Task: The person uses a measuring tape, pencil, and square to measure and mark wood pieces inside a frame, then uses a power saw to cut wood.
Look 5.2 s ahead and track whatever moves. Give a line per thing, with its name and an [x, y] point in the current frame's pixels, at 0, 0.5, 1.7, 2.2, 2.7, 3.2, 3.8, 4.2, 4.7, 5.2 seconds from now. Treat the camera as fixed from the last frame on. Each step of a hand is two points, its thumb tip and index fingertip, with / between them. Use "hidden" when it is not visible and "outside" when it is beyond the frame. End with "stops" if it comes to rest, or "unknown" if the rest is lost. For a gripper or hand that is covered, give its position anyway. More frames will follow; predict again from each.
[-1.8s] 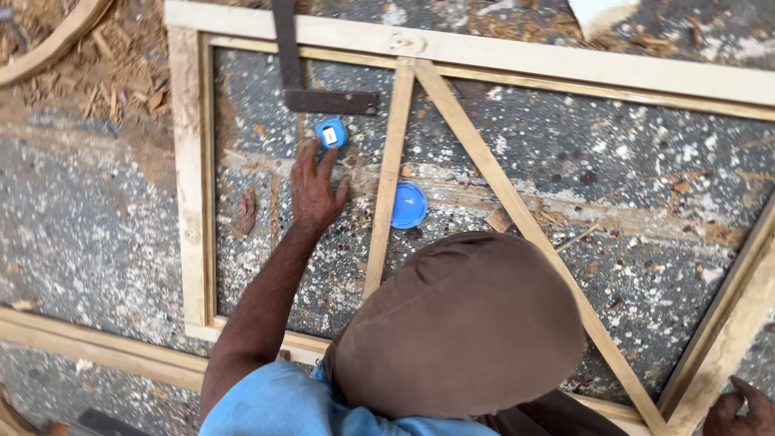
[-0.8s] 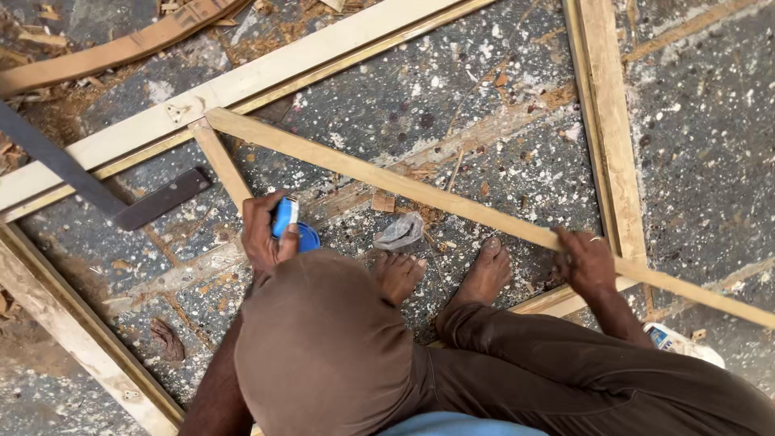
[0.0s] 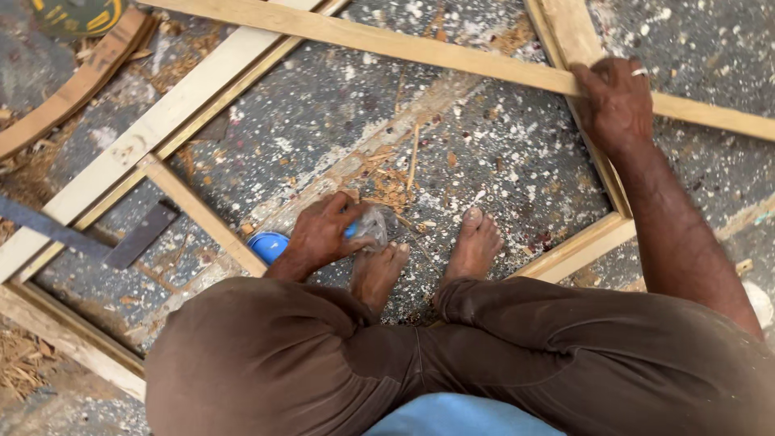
blue tape measure: [351, 229] [359, 115] [505, 170] [507, 164] [508, 160] [511, 160] [511, 157] [512, 158] [512, 155] [527, 136]
long pointed wooden strip: [466, 61] [509, 86] stops
small clear plastic bag: [374, 225] hidden [516, 234] [516, 234] [505, 225] [499, 215] stops
left hand: [371, 242]/[365, 206] [393, 126]/[386, 95] [507, 186]/[526, 186] [505, 183]/[525, 184] [507, 179]/[527, 179] [509, 179]/[529, 179] [508, 176]/[529, 175] [509, 178]/[528, 176] [507, 175]/[530, 175] [493, 86]/[515, 45]
right hand: [582, 97]/[575, 72] [369, 251]/[352, 244] [540, 248]/[550, 238] [540, 249]/[551, 242] [492, 237]/[509, 225] [502, 248]/[512, 237] [513, 257]/[522, 248] [514, 262]/[521, 253] [517, 258]/[526, 247] [520, 241]/[521, 233]

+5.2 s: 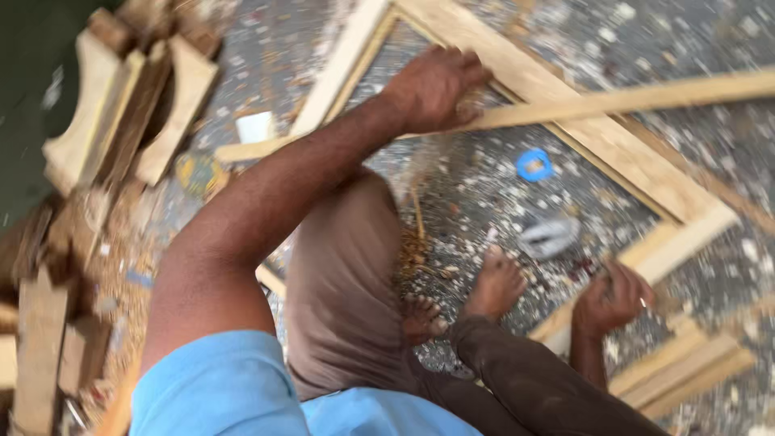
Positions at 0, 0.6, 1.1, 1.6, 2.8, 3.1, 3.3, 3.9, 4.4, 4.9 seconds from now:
metal try square: [139, 279] [184, 222] [172, 237] hidden [691, 194] [674, 184] [680, 183] [681, 193] [695, 202] [691, 204]
left hand: [471, 117]/[480, 81] [214, 227]/[201, 238] [195, 250]/[168, 249] unknown
right hand: [613, 271]/[611, 261] [567, 286]/[575, 270] [608, 249]/[622, 233] [615, 248]/[632, 231] [614, 238]/[658, 229] [612, 222]/[656, 219] [742, 252]/outside outside [607, 230]/[656, 225] [590, 228]/[641, 225]

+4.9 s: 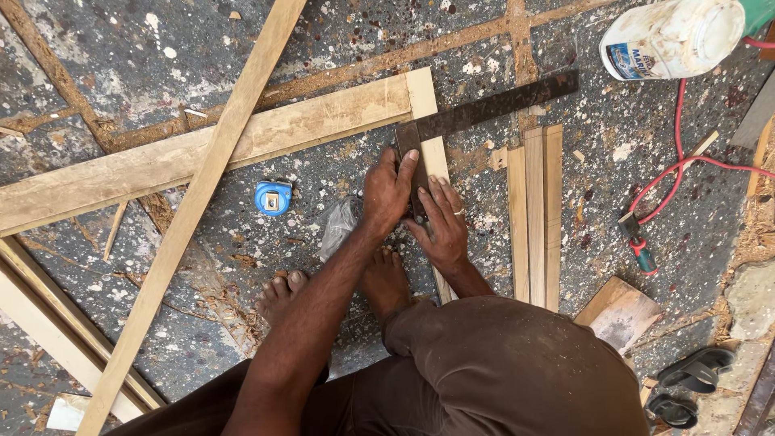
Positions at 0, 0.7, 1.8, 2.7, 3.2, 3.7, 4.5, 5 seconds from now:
metal try square: [427, 127] [425, 127] [428, 122] [318, 91] stops
left hand: [413, 154]/[402, 170] [412, 153]/[404, 168] [420, 145]/[417, 150] [214, 168]/[214, 170] outside [234, 417]/[230, 411] [277, 144]/[260, 126] [393, 267]/[388, 260]
right hand: [405, 222]/[422, 191] [405, 219]/[421, 190] [422, 223]/[422, 209] [425, 223]/[417, 220] [237, 282]/[230, 278] [310, 199]/[306, 187] [416, 240]/[424, 227] [428, 250]/[443, 241]

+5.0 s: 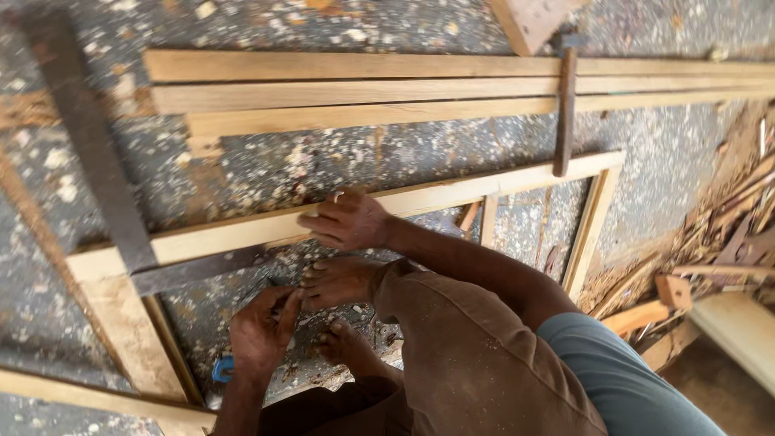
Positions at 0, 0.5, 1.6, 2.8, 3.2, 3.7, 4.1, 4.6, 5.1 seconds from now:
turquoise pencil: hidden hidden hidden [582, 41] [577, 59] [556, 71] [563, 81] [594, 116] [266, 165]
left hand: [295, 293]/[291, 291] [343, 250]/[333, 250] [312, 210]/[305, 210] [303, 218]/[298, 231] [303, 210]/[295, 232] [309, 209]/[300, 232] [316, 211]/[306, 232] [324, 212]/[308, 227] [323, 220]/[312, 219]
right hand: [316, 231]/[305, 217] [480, 187]/[476, 181] [543, 18]/outside [533, 63]/[561, 51] [539, 63]/[554, 59] [543, 71]/[546, 78] [557, 82]/[547, 94] [585, 128]/[583, 117] [274, 142]/[277, 142]

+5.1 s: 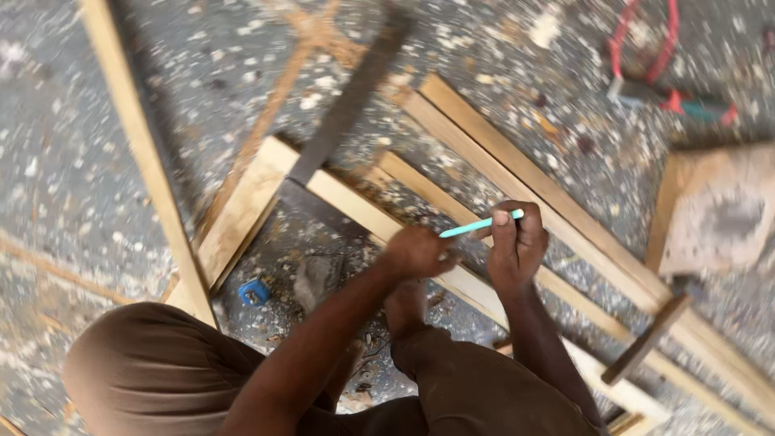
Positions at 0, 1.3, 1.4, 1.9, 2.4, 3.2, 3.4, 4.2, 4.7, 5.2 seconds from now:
metal try square: [304, 168] [295, 144] [294, 144] [296, 146] [294, 146] [293, 150] [300, 141] [307, 140] [280, 151] [288, 151]
turquoise pencil: [481, 224] [348, 144] [352, 141] [330, 108] [329, 108] [326, 112] [336, 93] [370, 190] [371, 189] [404, 161]
left hand: [458, 265]/[445, 255] [334, 151]/[342, 163] [334, 151]/[342, 163] [336, 151]/[343, 165] [334, 151]/[342, 163] [338, 150]/[345, 160] [338, 151]/[348, 162] [341, 148]/[350, 160] [329, 166]/[345, 167] [355, 157]/[358, 145]
right hand: [501, 217]/[499, 216] [335, 150]/[329, 134] [338, 148]/[332, 132] [318, 125]/[319, 121] [316, 125]/[321, 120] [315, 125]/[319, 123] [317, 111]/[321, 110] [361, 194]/[350, 169] [374, 194]/[348, 175] [403, 166]/[379, 154]

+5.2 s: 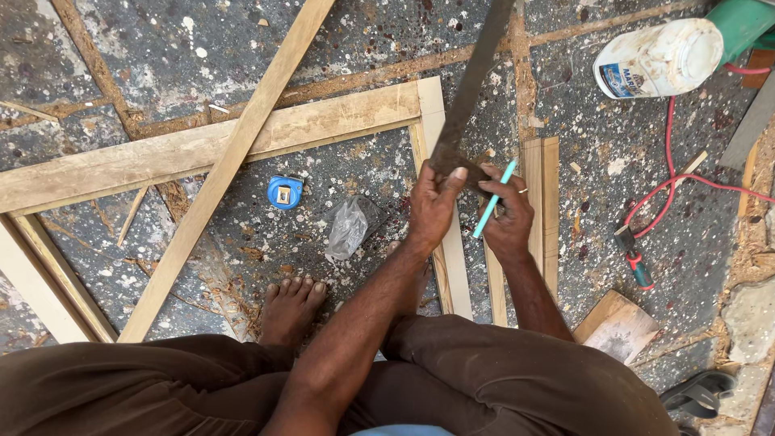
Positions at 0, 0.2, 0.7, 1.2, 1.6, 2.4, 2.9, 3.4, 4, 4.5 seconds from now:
long pointed wooden strip: [237, 145] [237, 145] [237, 145] [237, 145] [333, 52] [345, 81] stops
metal try square: [449, 139] [497, 136] [451, 126] [445, 131] [452, 126] [451, 111] [454, 107] [455, 105] [450, 97] [447, 98]
turquoise pencil: [494, 200] [528, 206] [494, 166] [465, 163] [474, 163] [473, 149] [478, 148] [479, 145] [507, 127] [492, 114]
left hand: [462, 173]/[458, 162] [515, 184]/[510, 155] [435, 167]/[443, 135] [430, 171]/[432, 137] [328, 79]/[302, 46] [408, 172]/[438, 122] [407, 167]/[439, 123] [407, 165]/[439, 121] [401, 163]/[438, 117] [398, 162]/[437, 115]
right hand: [480, 201]/[483, 184] [501, 201]/[521, 187] [478, 162]/[467, 151] [446, 160]/[458, 139] [451, 164]/[462, 141] [451, 146]/[464, 126] [455, 145]/[469, 124] [456, 141]/[468, 120] [505, 122]/[492, 115] [484, 111]/[481, 97]

